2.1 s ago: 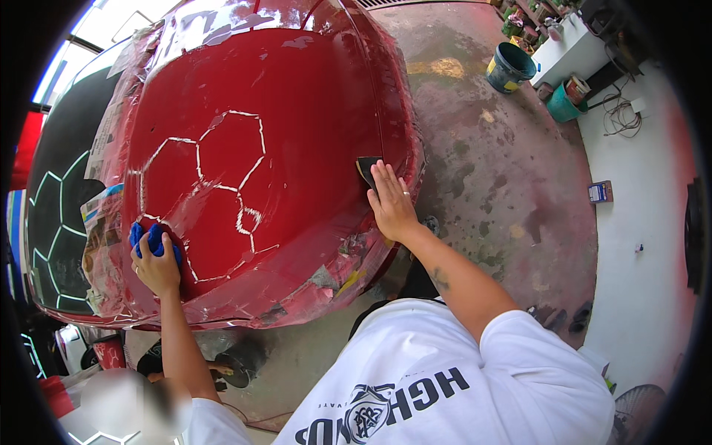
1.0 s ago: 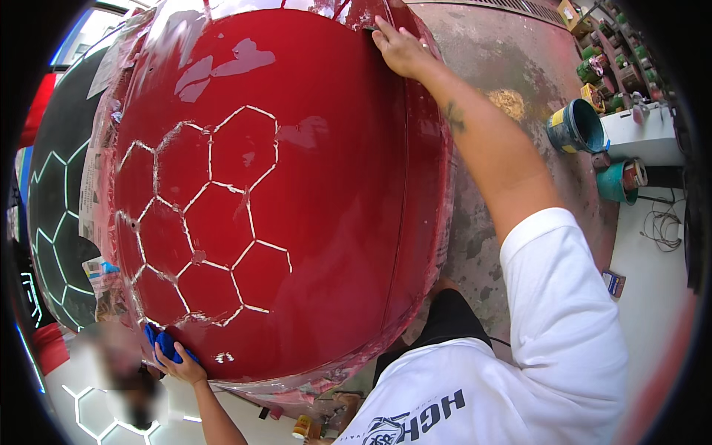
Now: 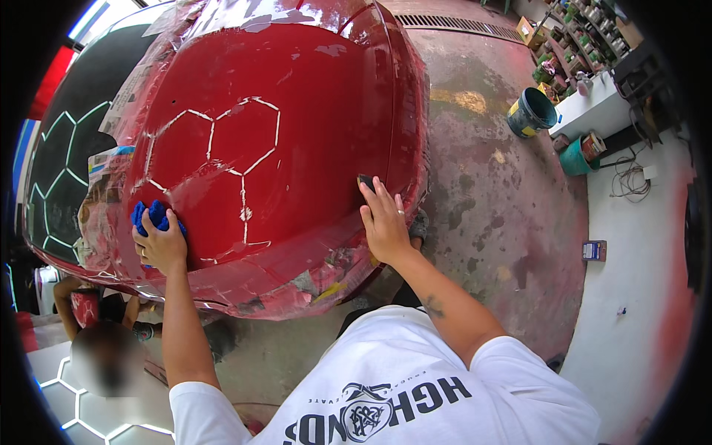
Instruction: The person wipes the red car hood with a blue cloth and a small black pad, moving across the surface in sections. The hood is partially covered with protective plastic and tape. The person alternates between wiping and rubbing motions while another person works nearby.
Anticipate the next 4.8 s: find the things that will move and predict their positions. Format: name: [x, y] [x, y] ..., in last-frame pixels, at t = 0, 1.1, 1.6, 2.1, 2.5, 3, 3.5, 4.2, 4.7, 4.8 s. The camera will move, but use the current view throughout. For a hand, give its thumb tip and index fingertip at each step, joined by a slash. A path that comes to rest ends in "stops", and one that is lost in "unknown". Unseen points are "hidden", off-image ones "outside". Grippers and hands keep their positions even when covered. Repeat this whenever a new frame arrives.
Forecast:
blue cloth: [157, 219] [153, 228] [157, 216] [157, 217] [157, 217] [155, 224] [149, 249] [227, 100] [220, 113] [220, 114]
small black sanding pad: [366, 185] [374, 60] [368, 197] [367, 198] [371, 189] [381, 77] [373, 24] [377, 44] [365, 6] [365, 0]
left hand: [169, 212]/[145, 210] [164, 227]/[142, 223] [169, 211]/[144, 209] unknown
right hand: [360, 213]/[364, 185] [367, 71]/[371, 60] [367, 215]/[368, 191] [362, 215]/[375, 191] [365, 206]/[379, 183] [377, 90]/[386, 79] [371, 31]/[376, 28] [374, 51]/[380, 46] [365, 9]/[368, 9] [365, 8]/[368, 6]

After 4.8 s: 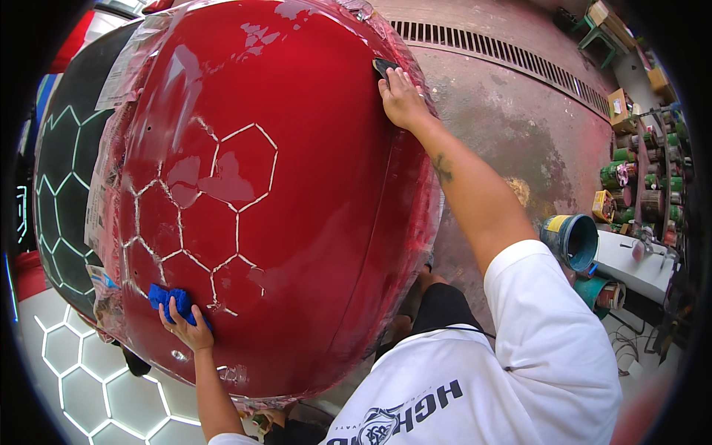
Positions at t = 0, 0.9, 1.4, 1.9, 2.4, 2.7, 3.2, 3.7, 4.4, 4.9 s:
blue cloth: [176, 304] [320, 117] [347, 195] [257, 377] [240, 385] [245, 385] [242, 381] [241, 379] [234, 390] [234, 391]
small black sanding pad: [385, 69] [511, 247] [508, 217] [389, 255] [326, 293] [318, 329] [323, 324] [311, 352] [308, 359] [238, 379]
left hand: [191, 307]/[170, 298] [368, 135]/[355, 123] [383, 211]/[385, 211] [263, 370]/[260, 376] [238, 373]/[229, 394] [239, 379]/[231, 399] [239, 371]/[232, 391] [242, 369]/[232, 386] [236, 390]/[229, 397] [237, 389]/[229, 397]
right hand: [377, 91]/[390, 77] [514, 248]/[521, 241] [509, 222]/[507, 200] [384, 248]/[366, 231] [350, 287]/[335, 305] [343, 321]/[328, 337] [343, 318]/[328, 332] [331, 352]/[317, 361] [328, 362]/[311, 368] [261, 386]/[244, 381]

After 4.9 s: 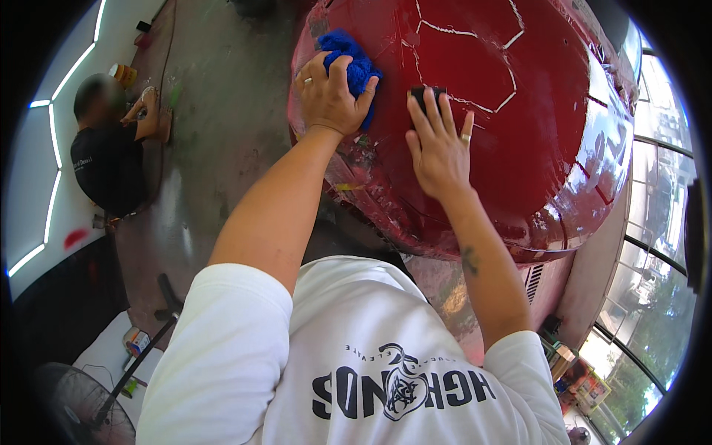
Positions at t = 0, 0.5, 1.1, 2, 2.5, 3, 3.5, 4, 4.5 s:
blue cloth: [349, 65] [478, 65] [498, 91] [419, 100] [418, 95] stops
small black sanding pad: [427, 100] [517, 234] [401, 235] [412, 186] [419, 190] [411, 175] [390, 133] [401, 159] [387, 131]
left hand: [374, 79]/[348, 57] [510, 95]/[492, 52] [408, 242]/[401, 240] [431, 204]/[421, 184] [437, 208]/[429, 186] [430, 189]/[420, 163] [418, 158]/[403, 127] [418, 170]/[407, 141] [410, 150]/[397, 119]
right hand: [414, 138]/[414, 106] [518, 238]/[522, 231] [524, 166]/[535, 142] [411, 100]/[423, 93] [411, 98]/[421, 89] unknown

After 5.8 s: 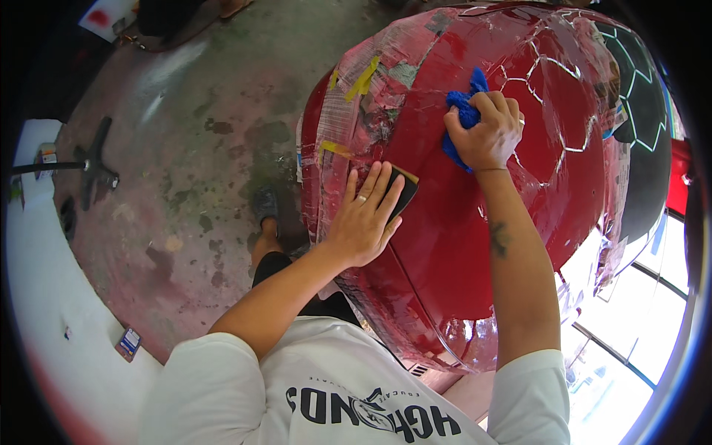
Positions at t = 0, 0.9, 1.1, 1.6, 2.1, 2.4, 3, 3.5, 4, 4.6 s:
blue cloth: [466, 112] [483, 136] [482, 136] [485, 137] [486, 133] [485, 133] [484, 132] [484, 136] [481, 133] [471, 85]
small black sanding pad: hidden [430, 133] [407, 177] [389, 216] [398, 195] [396, 194] [404, 188] [416, 189] [408, 182] [407, 187]
right hand: [454, 108]/[471, 108] [477, 138]/[491, 138] [477, 137]/[491, 136] [480, 135]/[492, 132] [481, 134]/[492, 128] [479, 133]/[492, 128] [479, 135]/[490, 129] [477, 138]/[490, 132] [472, 133]/[485, 113] [460, 75]/[478, 74]

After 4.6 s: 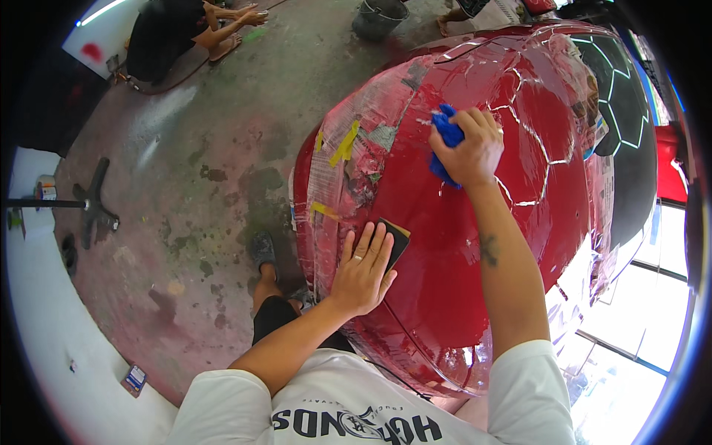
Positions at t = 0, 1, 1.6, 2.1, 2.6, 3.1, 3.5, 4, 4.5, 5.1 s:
blue cloth: [447, 139] [472, 168] [478, 172] [461, 143] [497, 137] [497, 137] [499, 141] [497, 129] [528, 155] [514, 148]
small black sanding pad: [393, 241] [463, 110] [402, 224] [391, 233] [399, 193] [422, 137] [420, 158] [404, 192] [416, 253] [383, 349]
left hand: [392, 270]/[387, 232] [453, 142]/[454, 108] [399, 257]/[401, 218] [392, 263]/[388, 225] [408, 214]/[401, 175] [426, 162]/[421, 125] [423, 177]/[421, 139] [402, 220]/[407, 182] [420, 224]/[422, 211] [494, 193]/[527, 174]
right hand: [437, 130]/[454, 128] [463, 167]/[476, 160] [445, 195]/[471, 160] [444, 140]/[460, 137] [487, 134]/[502, 131] [486, 137]/[499, 131] [487, 139]/[499, 134] [485, 128]/[504, 118] [423, 260]/[425, 248] [373, 357]/[399, 353]

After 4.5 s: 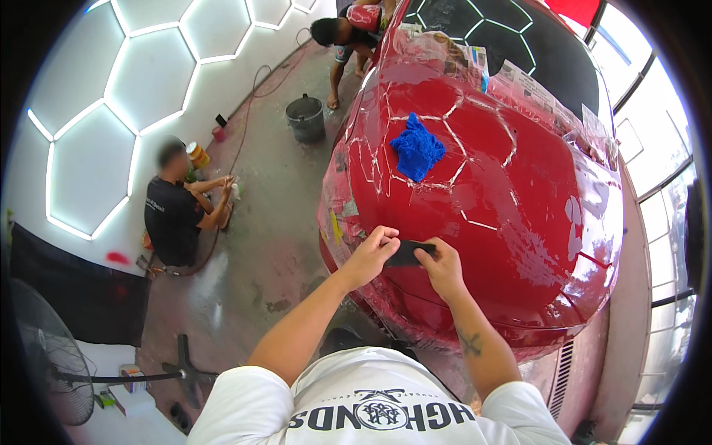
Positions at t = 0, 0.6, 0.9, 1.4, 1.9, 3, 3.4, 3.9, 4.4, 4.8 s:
blue cloth: [417, 149] [421, 147] [406, 195] [390, 148] [357, 151] [356, 147] [356, 147] [360, 147] [360, 151] [394, 232]
small black sanding pad: [408, 254] [448, 332] [435, 330] [388, 204] [382, 238] [382, 242] [384, 244] [414, 237] [438, 332] [448, 387]
left hand: [391, 236]/[394, 230] [435, 182]/[446, 150] [421, 233]/[422, 221] [413, 163]/[410, 153] [364, 145]/[351, 133] [363, 144]/[352, 131] [363, 143]/[351, 131] [368, 146]/[354, 130] [376, 164]/[367, 147] [406, 264]/[406, 254]
right hand: [417, 254]/[416, 247] [444, 342]/[462, 327] [449, 327]/[462, 316] [383, 228]/[386, 204] [380, 260]/[373, 235] [376, 258]/[371, 231] [379, 259]/[373, 235] [419, 241]/[424, 225] [435, 397]/[440, 399] [460, 385]/[458, 389]

